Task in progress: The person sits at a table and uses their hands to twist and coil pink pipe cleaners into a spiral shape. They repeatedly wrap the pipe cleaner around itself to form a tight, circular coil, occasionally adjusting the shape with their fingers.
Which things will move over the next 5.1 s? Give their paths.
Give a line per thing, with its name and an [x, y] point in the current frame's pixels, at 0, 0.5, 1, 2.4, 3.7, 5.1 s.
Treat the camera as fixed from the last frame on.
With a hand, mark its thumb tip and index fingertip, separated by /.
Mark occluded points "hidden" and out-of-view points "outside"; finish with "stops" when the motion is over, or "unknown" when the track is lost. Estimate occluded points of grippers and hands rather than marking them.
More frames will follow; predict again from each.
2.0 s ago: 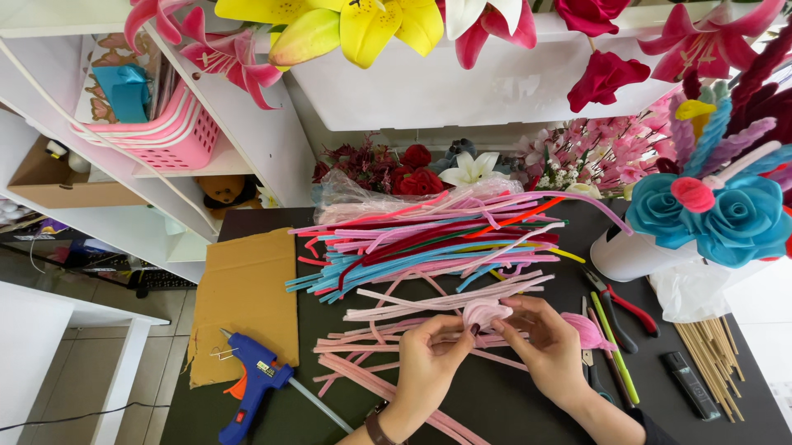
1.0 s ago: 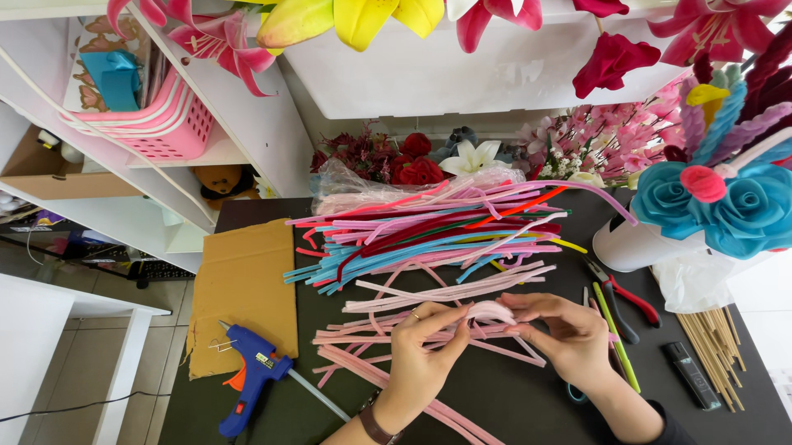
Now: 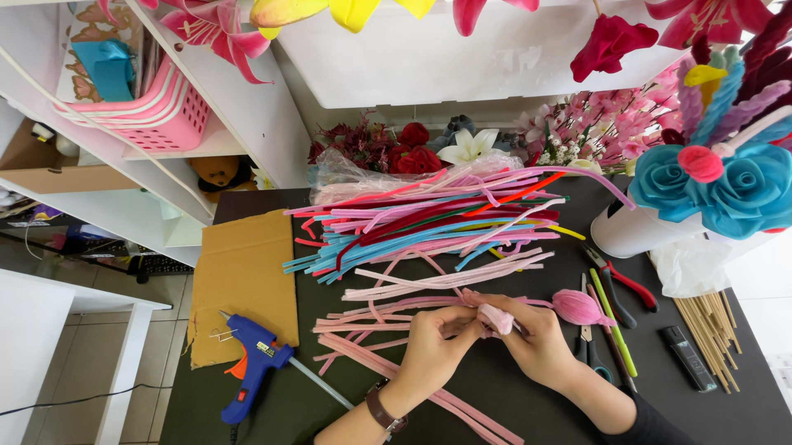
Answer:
pale pink pipe cleaner coil: [496, 319] [501, 323] [498, 325] [505, 301] [495, 303] [498, 310]
left hand: [488, 323]/[495, 318] [495, 328]/[502, 329] [494, 334]/[503, 338] [490, 330]/[504, 325] [486, 318]/[489, 320] [485, 331]/[480, 341]
right hand: [486, 317]/[469, 296] [500, 321]/[482, 301] [505, 323]/[490, 304] [506, 303]/[484, 299] [484, 314]/[470, 297] [486, 316]/[477, 297]

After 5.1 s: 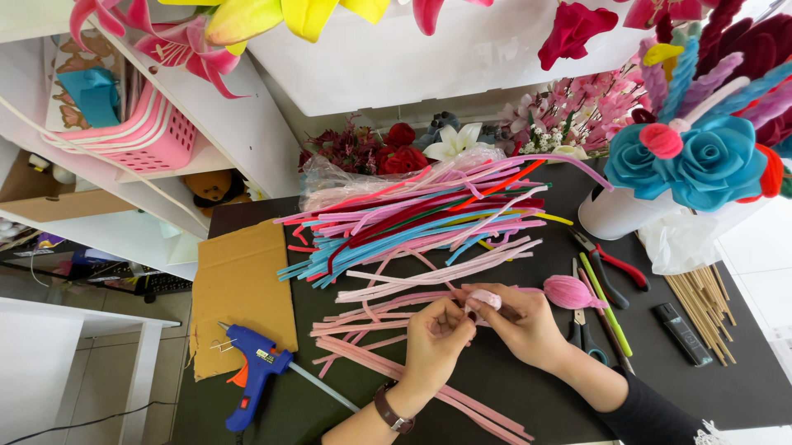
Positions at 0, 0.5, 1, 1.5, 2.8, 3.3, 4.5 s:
left hand: [473, 322]/[469, 332] [476, 323]/[472, 333] [479, 321]/[474, 331] [472, 314]/[468, 326] [452, 307]/[451, 268] [467, 309]/[464, 278] [453, 302]/[446, 265]
right hand: [472, 307]/[463, 290] [491, 305]/[471, 298] [484, 314]/[473, 303] [466, 309]/[458, 287] [487, 287]/[468, 276] [480, 297]/[480, 282] [488, 286]/[494, 282]

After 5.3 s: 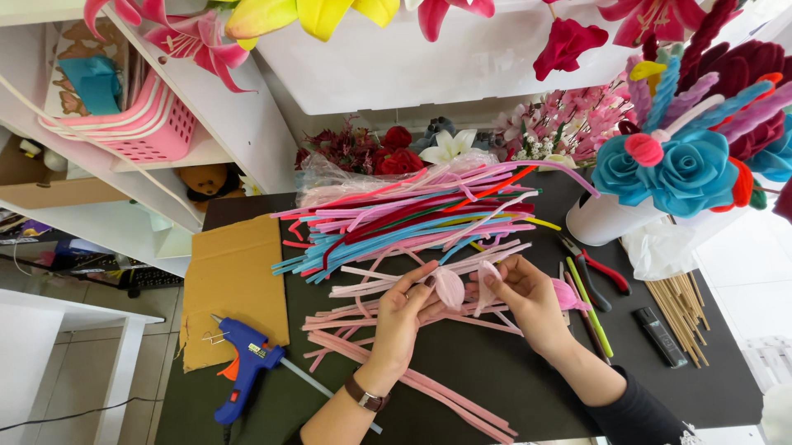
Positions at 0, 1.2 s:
pale pink pipe cleaner coil: [486, 279] [448, 304]
right hand: [488, 275]/[498, 284] [467, 312]/[460, 293]

